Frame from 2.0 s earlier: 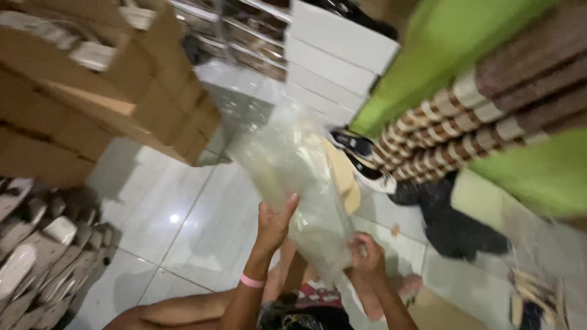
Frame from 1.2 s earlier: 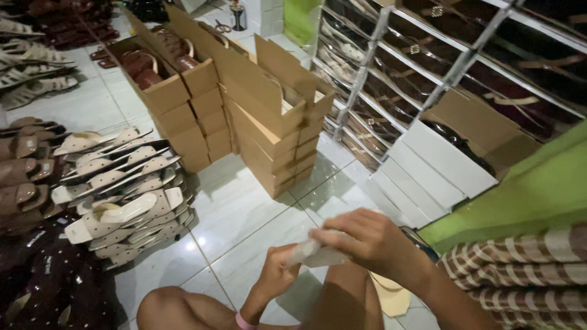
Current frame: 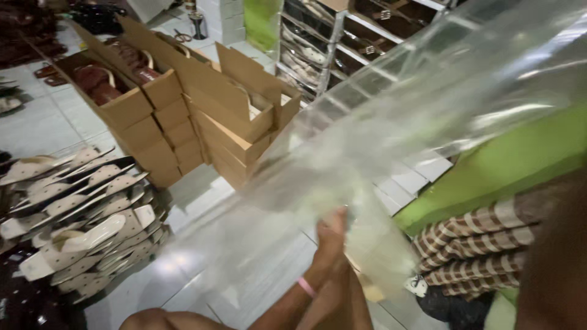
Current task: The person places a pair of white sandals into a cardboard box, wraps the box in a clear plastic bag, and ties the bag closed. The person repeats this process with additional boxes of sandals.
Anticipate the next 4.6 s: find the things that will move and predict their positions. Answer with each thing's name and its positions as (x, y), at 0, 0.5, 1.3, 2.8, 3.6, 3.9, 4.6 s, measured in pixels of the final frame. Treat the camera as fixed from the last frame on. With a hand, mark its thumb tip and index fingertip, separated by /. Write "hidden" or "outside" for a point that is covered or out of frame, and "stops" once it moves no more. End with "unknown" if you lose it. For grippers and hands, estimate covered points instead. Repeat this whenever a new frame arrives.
clear plastic bag: (367, 147) (316, 204) (250, 259) (239, 297) (224, 278) (236, 274) (251, 266)
left hand: (345, 216)/(343, 221) (302, 291)/(296, 281) (216, 276)/(219, 272) (205, 305)/(210, 298) (150, 255)/(149, 252) (204, 275)/(191, 243) (196, 294)/(193, 289)
right hand: (505, 72)/(515, 74) (325, 127)/(321, 130) (257, 234)/(257, 194) (229, 292)/(221, 288) (245, 326)/(240, 315) (250, 316)/(242, 308) (277, 254)/(267, 256)

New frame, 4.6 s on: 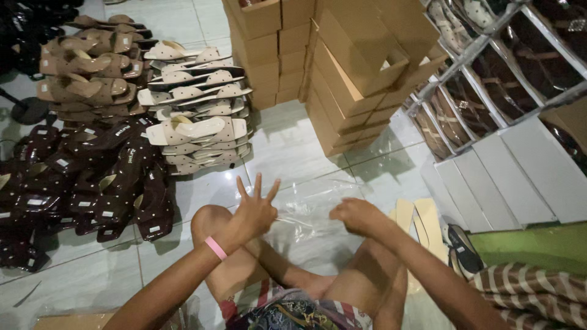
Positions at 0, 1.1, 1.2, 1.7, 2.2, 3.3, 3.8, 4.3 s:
clear plastic bag: (310, 213) (307, 207) (308, 209) (317, 234) stops
stack of cardboard shoe boxes with white sandals: (347, 96) (347, 96) (357, 71) (363, 74) (317, 100) (331, 157) (333, 169) (333, 183)
left hand: (265, 217)/(263, 212) (285, 214)/(291, 212) (301, 219)/(307, 208) (301, 184)/(291, 166) (296, 183)/(265, 162) (267, 196)/(265, 171) (271, 205)/(253, 165) (262, 195)/(264, 184)
right hand: (346, 214)/(335, 212) (325, 154)/(347, 135) (319, 150)/(339, 133) (318, 160)/(332, 153) (307, 190)/(309, 182) (324, 207)/(333, 191) (360, 242)/(363, 224) (370, 241)/(372, 223)

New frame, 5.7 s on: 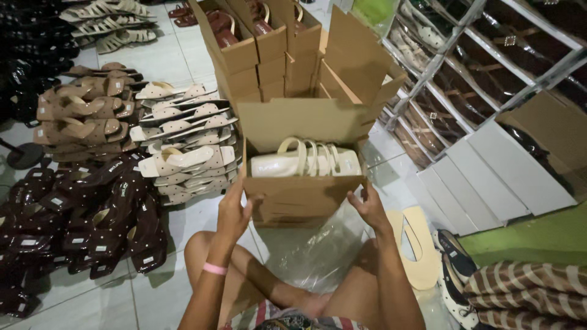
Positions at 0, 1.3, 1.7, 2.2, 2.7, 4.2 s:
clear plastic bag: (312, 255) (312, 255) (312, 255) (312, 255) (312, 255) (296, 197)
left hand: (253, 198)/(244, 171) (258, 171)/(255, 133) (278, 141)/(262, 125) (272, 132)/(267, 138) (263, 177)/(256, 175) (243, 129)/(240, 132)
right hand: (348, 198)/(354, 179) (347, 177)/(345, 157) (342, 175)/(345, 149) (339, 177)/(348, 141) (342, 177)/(349, 143) (349, 134)/(349, 136)

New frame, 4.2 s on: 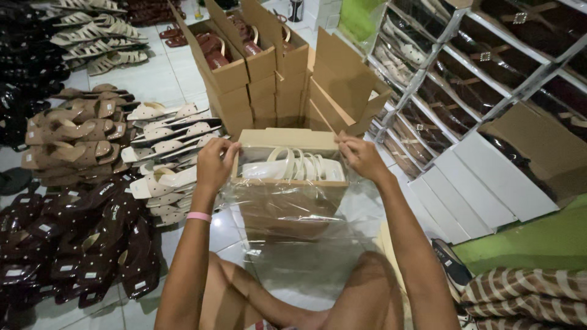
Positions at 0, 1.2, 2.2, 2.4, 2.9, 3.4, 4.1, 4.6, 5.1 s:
clear plastic bag: (292, 209) (302, 201) (298, 152) (298, 151) (301, 156) (297, 153) (311, 144) (295, 150) (294, 174)
left hand: (237, 144)/(234, 147) (218, 190)/(217, 187) (264, 200)/(231, 178) (242, 192)/(243, 181) (254, 196)/(246, 177) (236, 197)/(247, 195) (252, 128)/(250, 130) (228, 185)/(233, 176) (238, 195)/(242, 197)
right hand: (341, 145)/(341, 147) (377, 182)/(384, 178) (328, 201)/(342, 184) (341, 200)/(336, 184) (344, 204)/(343, 193) (338, 207)/(339, 191) (383, 130)/(380, 129) (342, 196)/(335, 192) (348, 193)/(340, 192)

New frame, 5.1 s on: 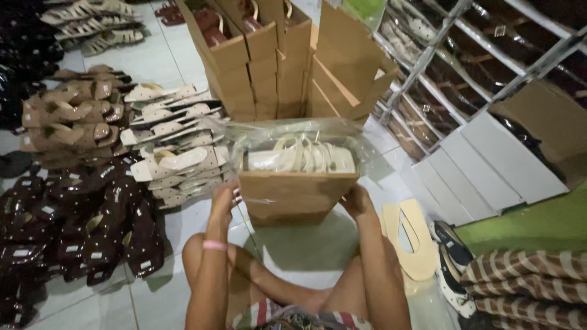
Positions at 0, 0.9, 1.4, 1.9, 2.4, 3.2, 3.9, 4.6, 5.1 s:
clear plastic bag: (295, 160) (299, 165) (300, 146) (295, 145) (297, 161) (297, 163) (296, 182) (290, 190) (288, 218)
stack of cardboard shoe boxes with white sandals: (295, 181) (295, 181) (295, 181) (295, 181) (295, 181) (295, 181) (296, 185) (289, 185) (286, 225)
left hand: (237, 182)/(242, 183) (224, 151)/(231, 157) (207, 113)/(205, 107) (247, 197)/(255, 201) (239, 191)/(253, 192) (173, 109)/(166, 96) (261, 211)/(259, 211) (245, 223)/(247, 222) (276, 144)/(279, 135)
right hand: (351, 179)/(342, 179) (357, 167)/(353, 164) (419, 128)/(406, 116) (336, 191)/(326, 187) (339, 191)/(333, 186) (399, 124)/(409, 107) (315, 201)/(324, 196) (336, 226)/(336, 217) (346, 189)/(342, 208)

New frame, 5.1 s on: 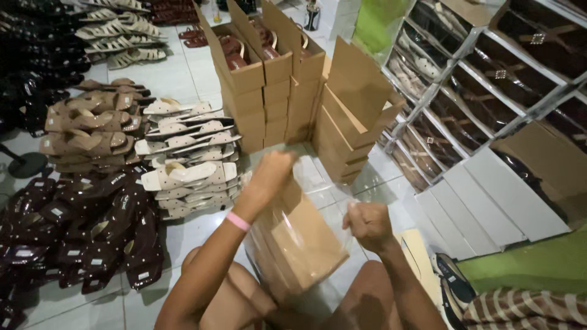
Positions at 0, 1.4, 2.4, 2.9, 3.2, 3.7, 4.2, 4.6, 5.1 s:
clear plastic bag: (295, 229) outside (384, 303) (380, 271) (376, 270) (367, 263) (361, 282) (351, 280) (353, 281)
stack of cardboard shoe boxes with white sandals: (295, 234) outside (382, 309) (377, 280) (372, 279) (366, 273) (361, 287) (350, 282) (352, 284)
left hand: (289, 159)/(293, 151) outside outside outside (385, 327)/outside (393, 329)/(366, 309) (400, 294)/(389, 296) (368, 299)/(370, 290) (363, 312)/(345, 286)
right hand: (353, 205)/(348, 223) outside outside (388, 324)/outside outside/(369, 323) (349, 325)/(345, 301) (340, 311)/(337, 293) (352, 320)/(329, 307) (364, 294)/(365, 281)

